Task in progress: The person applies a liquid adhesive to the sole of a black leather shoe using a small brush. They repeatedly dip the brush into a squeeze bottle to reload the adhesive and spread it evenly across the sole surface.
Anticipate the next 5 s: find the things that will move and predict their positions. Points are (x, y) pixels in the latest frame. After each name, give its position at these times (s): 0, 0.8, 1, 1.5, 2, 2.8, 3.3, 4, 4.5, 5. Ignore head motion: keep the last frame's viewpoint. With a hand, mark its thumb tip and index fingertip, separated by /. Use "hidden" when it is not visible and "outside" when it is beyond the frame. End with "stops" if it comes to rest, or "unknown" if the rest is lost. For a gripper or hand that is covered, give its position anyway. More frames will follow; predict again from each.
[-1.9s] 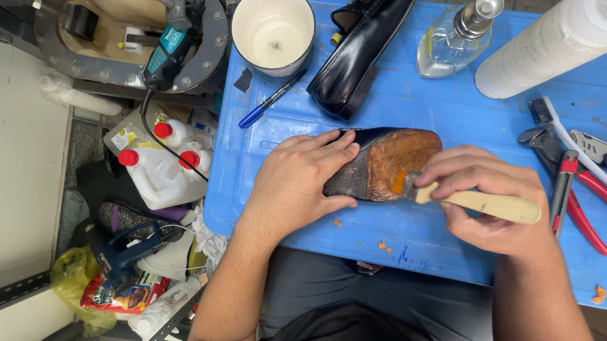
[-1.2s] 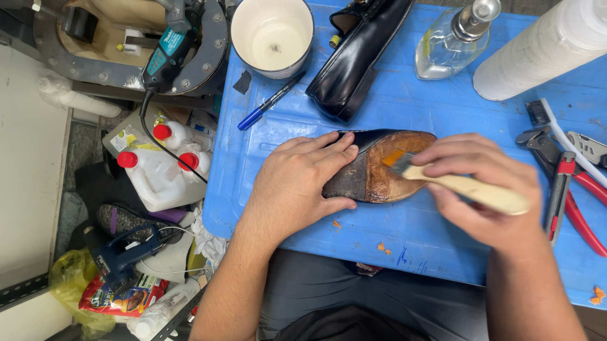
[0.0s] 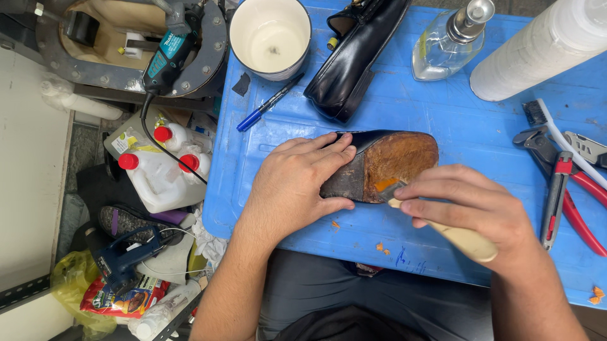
black leather shoe with exposed brown sole: (362, 168) (362, 169) (364, 177) (361, 176) (361, 176) (361, 174) (361, 175) (355, 177) (347, 182) (343, 197)
small wooden-handled brush: (436, 221) (432, 248) (444, 242) (411, 258) (430, 256) (430, 253) (417, 252) (497, 197) (495, 178) (479, 181)
left hand: (349, 209)/(348, 149) (347, 209)/(350, 149) (339, 215)/(355, 158) (341, 213)/(355, 157) (340, 214)/(354, 158) (339, 214)/(353, 157) (339, 215)/(353, 157) (345, 219)/(350, 156) (334, 217)/(351, 157) (298, 219)/(289, 151)
right hand: (412, 224)/(404, 203) (412, 252)/(404, 227) (416, 242)/(411, 219) (403, 267)/(389, 235) (401, 247)/(401, 235) (396, 245)/(396, 234) (394, 244)/(394, 233) (479, 205)/(475, 200) (503, 179)/(485, 182) (488, 170)/(469, 177)

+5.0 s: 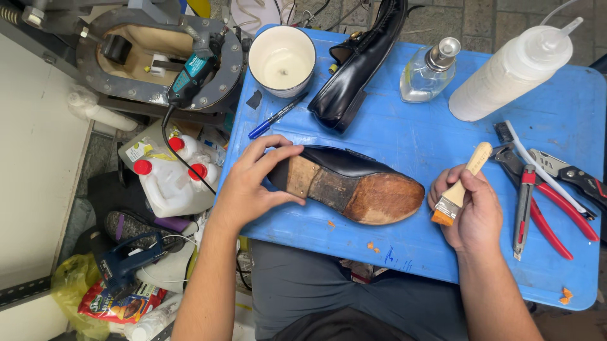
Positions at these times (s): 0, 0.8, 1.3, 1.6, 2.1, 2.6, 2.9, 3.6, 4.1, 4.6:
black leather shoe with exposed brown sole: (345, 186) (418, 170) (402, 170) (380, 176) (392, 179) (382, 174) (416, 143) (424, 135) stops
small wooden-handled brush: (462, 184) (463, 234) (447, 240) (477, 200) (447, 60) (568, 148) outside (527, 157) (505, 140) (551, 178)
clear glass bottle with metal cap: (428, 73) (428, 73) (428, 73) (428, 73) (432, 69) (515, 137) (603, 108) (604, 94) stops
white plastic squeeze bottle: (506, 76) (506, 76) (506, 76) (506, 76) (506, 76) (506, 76) (506, 76) (506, 76) (534, 86) (552, 139)
left hand: (306, 205)/(303, 144) (419, 103)/(420, 79) (372, 161)/(368, 139) (347, 143)/(351, 142) (355, 151)/(357, 151) (357, 149)/(354, 140) (393, 112)/(391, 99) (402, 102)/(405, 82) (403, 102)/(404, 81) (408, 107)/(409, 86)
right hand: (469, 174)/(453, 180) (466, 226)/(450, 233) (446, 230)/(430, 235) (466, 202)/(447, 201) (410, 82)/(451, 78) (495, 146)/(533, 142) (584, 109)/outside (570, 113)/(504, 117) (568, 82)/(523, 68) (533, 157)/(527, 137)

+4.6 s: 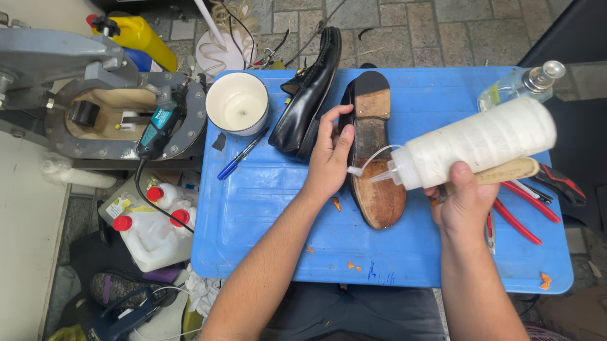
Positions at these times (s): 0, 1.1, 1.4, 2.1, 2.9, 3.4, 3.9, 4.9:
small wooden-handled brush: (484, 179) (475, 181) (476, 183) (481, 199) (488, 223) (493, 225) (452, 170) (452, 180)
white plastic squeeze bottle: (474, 144) (458, 147) (458, 150) (463, 166) (471, 193) (485, 194) (472, 120) (440, 81)
left hand: (351, 130)/(350, 111) (351, 133)/(348, 116) (351, 132)/(348, 114) (352, 131)/(350, 114) (353, 131)/(350, 114) (353, 132)/(350, 116) (353, 135)/(353, 116) (361, 134)/(364, 109)
right hand: (461, 164)/(459, 143) (442, 166)/(444, 148) (443, 166)/(446, 149) (449, 182)/(449, 164) (457, 209)/(461, 186) (490, 203)/(471, 192) (521, 120)/(466, 105) (466, 156)/(448, 160)

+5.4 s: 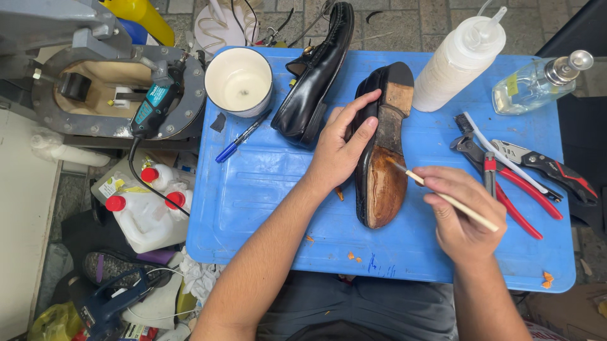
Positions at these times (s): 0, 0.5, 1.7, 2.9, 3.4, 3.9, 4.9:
small wooden-handled brush: (442, 194) (430, 210) (433, 202) (443, 214) (436, 208) (445, 193) (448, 188)
left hand: (375, 122)/(377, 94) (376, 121)/(378, 92) (376, 120)/(378, 91) (376, 121)/(378, 92) (379, 118)/(380, 90) (370, 130)/(378, 101) outside/(459, 323)
right hand: (422, 194)/(429, 180) (405, 202)/(411, 188) (411, 202)/(415, 187) (421, 216)/(422, 199) (413, 210)/(416, 195) (435, 199)/(428, 185) (444, 194)/(432, 185)

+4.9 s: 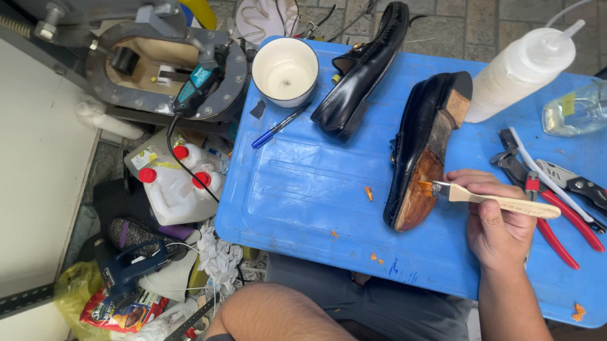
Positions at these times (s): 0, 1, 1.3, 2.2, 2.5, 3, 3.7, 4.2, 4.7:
small wooden-handled brush: (488, 200) (466, 233) (464, 227) (463, 207) (466, 210) (463, 201) (460, 224) (466, 226) (454, 231)
left hand: outside/(514, 329) (402, 132)/(405, 113) (400, 123)/(409, 106) (398, 119)/(409, 104) stops
right hand: (484, 206)/(471, 195) (447, 234)/(450, 216) (442, 227)/(446, 207) (438, 206)/(445, 190) (441, 206)/(443, 194) (440, 202)/(443, 190) (434, 218)/(440, 204) (442, 221)/(444, 208) (426, 222)/(431, 208)

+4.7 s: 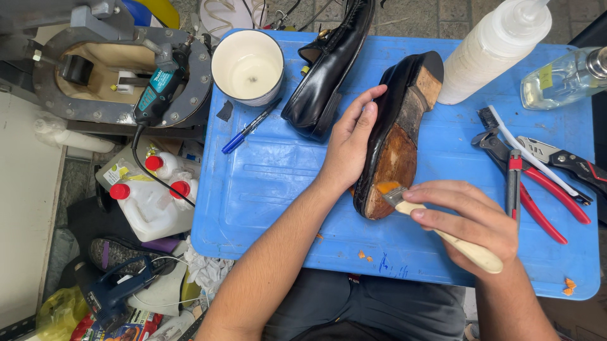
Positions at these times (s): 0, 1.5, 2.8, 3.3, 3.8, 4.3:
small wooden-handled brush: (439, 226) (434, 245) (412, 249) (456, 189) (460, 186) (448, 174)
right hand: (410, 218)/(414, 204) (413, 246)/(407, 227) (398, 256)/(390, 235) (433, 183)/(437, 171) (437, 187)/(436, 177) (429, 179)/(427, 166)

